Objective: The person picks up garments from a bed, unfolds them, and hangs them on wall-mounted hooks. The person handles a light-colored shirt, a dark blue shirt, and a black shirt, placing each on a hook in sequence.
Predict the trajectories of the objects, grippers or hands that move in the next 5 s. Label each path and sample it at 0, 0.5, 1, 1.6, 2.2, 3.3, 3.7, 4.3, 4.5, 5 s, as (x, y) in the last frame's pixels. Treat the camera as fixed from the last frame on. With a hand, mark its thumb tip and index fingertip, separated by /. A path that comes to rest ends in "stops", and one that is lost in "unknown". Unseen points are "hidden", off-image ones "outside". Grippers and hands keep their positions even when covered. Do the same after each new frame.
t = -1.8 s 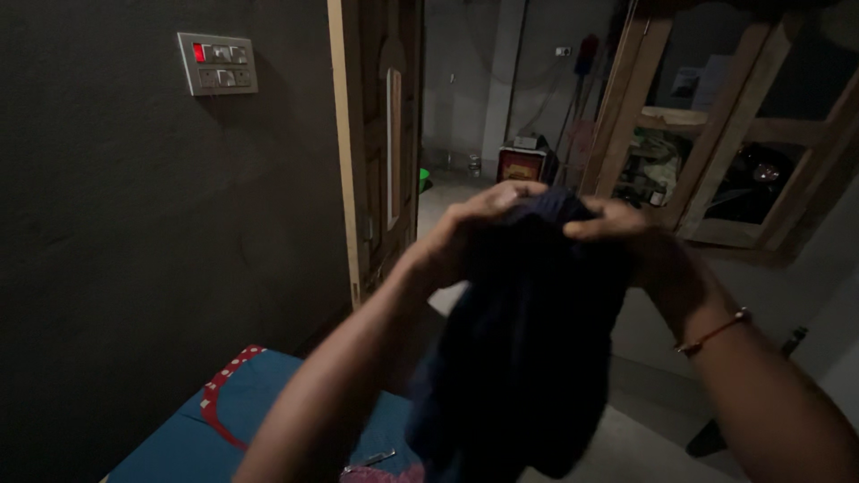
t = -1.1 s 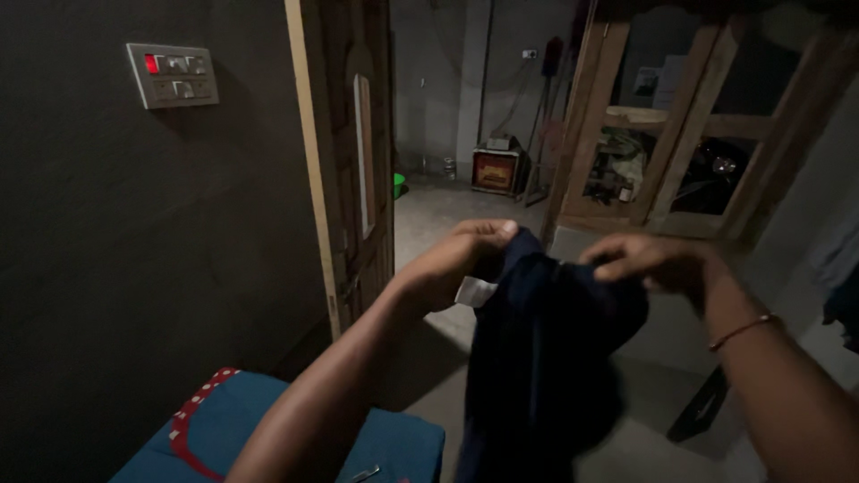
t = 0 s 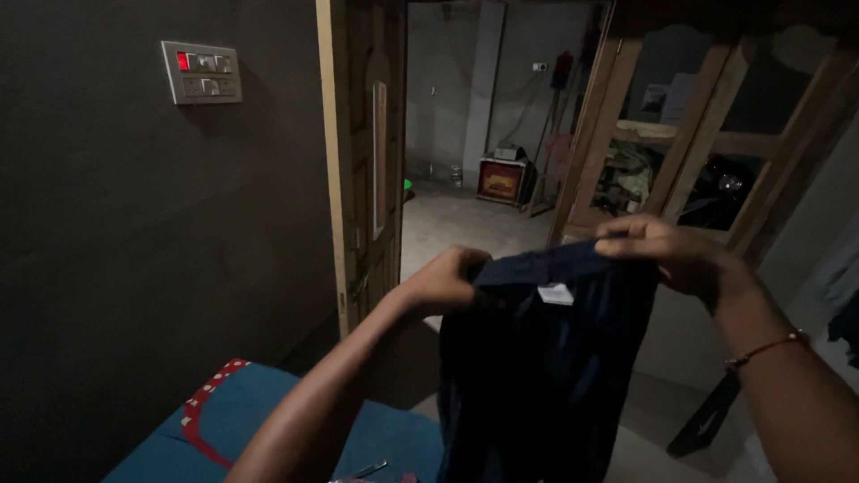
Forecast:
navy blue garment with white tag: (540, 369) (477, 376) (558, 379) (759, 370) outside outside outside outside outside outside
left hand: (493, 302)/(498, 287) (513, 288)/(516, 270) (509, 323)/(504, 306) (653, 261)/(654, 245) (774, 153)/(763, 134) outside outside outside outside outside
right hand: (600, 250)/(600, 265) (540, 288)/(520, 290) (667, 259)/(682, 281) outside outside outside outside outside outside outside

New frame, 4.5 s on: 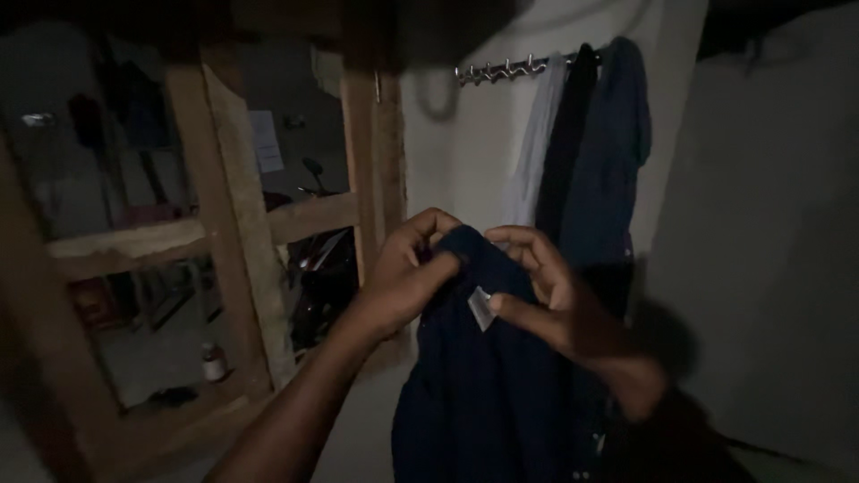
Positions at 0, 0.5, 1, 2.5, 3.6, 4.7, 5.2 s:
navy blue garment with white tag: (481, 376) (443, 276) (477, 229) (558, 160) (581, 145) (576, 160) (563, 157)
left hand: (458, 254)/(469, 244) (429, 194)/(442, 170) (490, 159)/(499, 139) (565, 61)/(570, 51) (567, 18)/(572, 15) (570, 27)/(569, 26) (552, 56)/(553, 39)
right hand: (490, 301)/(482, 238) (467, 203)/(460, 186) (519, 154)/(515, 158) (563, 71)/(575, 59) (589, 16)/(597, 15) (584, 24)/(591, 26) (556, 56)/(566, 37)

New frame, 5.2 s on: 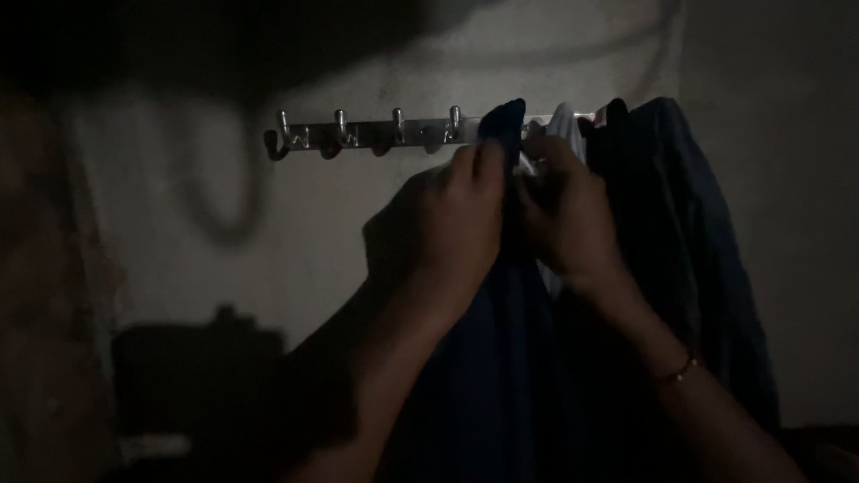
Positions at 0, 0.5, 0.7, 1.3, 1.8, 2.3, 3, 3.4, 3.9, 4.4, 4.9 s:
navy blue garment with white tag: (490, 335) (476, 278) (468, 298) (478, 332) (519, 390) (467, 461) outside outside stops
left hand: (492, 174)/(492, 137) (475, 266)/(433, 251) (430, 299)/(414, 284) (533, 465)/(425, 373) outside outside outside outside outside outside outside
right hand: (512, 179)/(521, 135) (463, 351)/(498, 280) (475, 390)/(503, 331) outside outside outside outside outside outside outside outside

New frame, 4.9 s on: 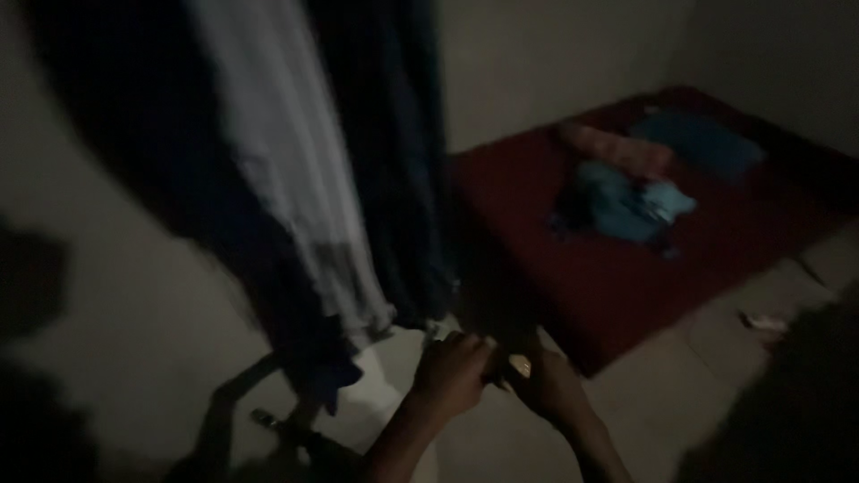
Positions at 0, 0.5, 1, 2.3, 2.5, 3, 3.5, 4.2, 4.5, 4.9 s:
left hand: (479, 373)/(481, 361) (693, 356)/(684, 324) outside outside outside outside outside outside outside outside
right hand: (502, 363)/(506, 344) (745, 345)/(749, 342) outside outside outside outside outside outside outside outside

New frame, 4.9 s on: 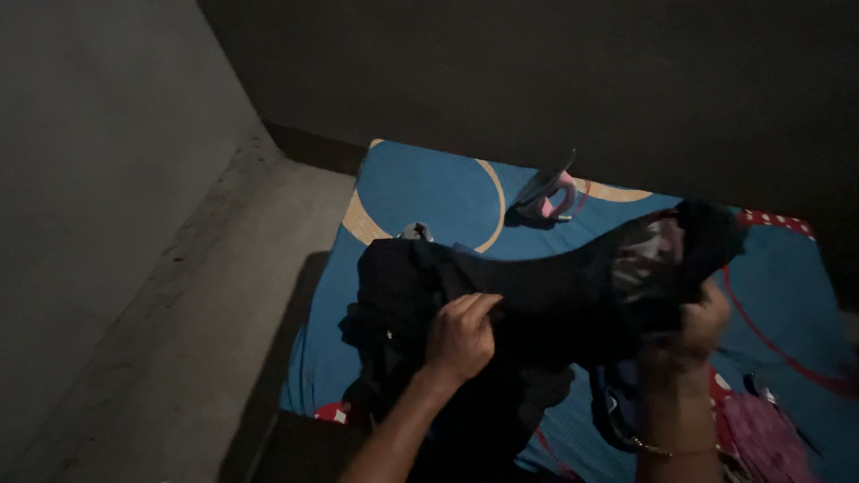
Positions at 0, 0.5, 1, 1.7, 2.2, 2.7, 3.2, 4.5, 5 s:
black shirt: (517, 322) (460, 366) (485, 356) (475, 358) (466, 364) (624, 390) outside outside outside
left hand: (482, 314)/(498, 294) (567, 322)/(571, 316) (472, 269)/(472, 277) (501, 345)/(479, 311) (504, 306)/(503, 293) (672, 223)/(683, 215) (858, 182)/outside outside outside
right hand: (679, 282)/(659, 266) (595, 291)/(569, 304) (529, 306)/(530, 314) (574, 307)/(580, 303) (606, 329)/(603, 340) outside unknown

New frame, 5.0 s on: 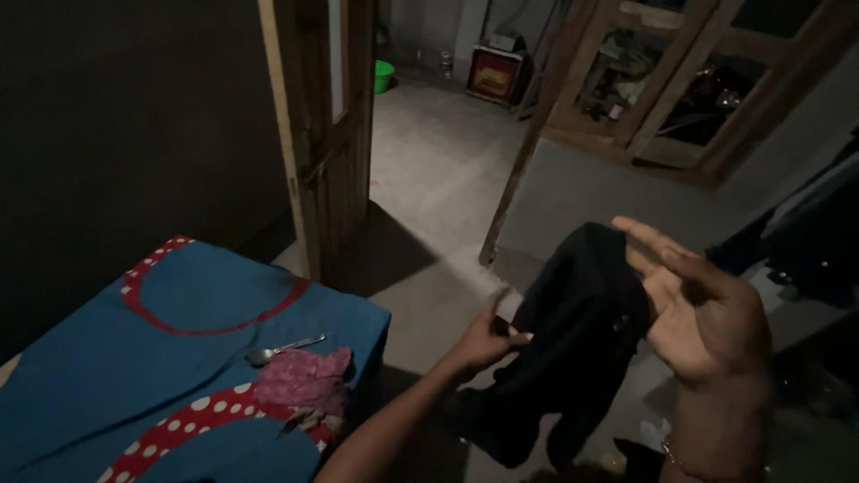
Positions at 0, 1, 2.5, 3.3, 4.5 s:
black shirt: (564, 342) (584, 343) (674, 411) (602, 413) (604, 411)
left hand: (521, 341)/(502, 293) (520, 214)/(533, 185) (664, 229)/(686, 251) (559, 248)/(560, 240) (620, 268)/(632, 254)
right hand: (669, 245)/(618, 225) (710, 410)/(707, 385) (655, 376)/(707, 322) (758, 465)/outside (707, 468)/(689, 459)

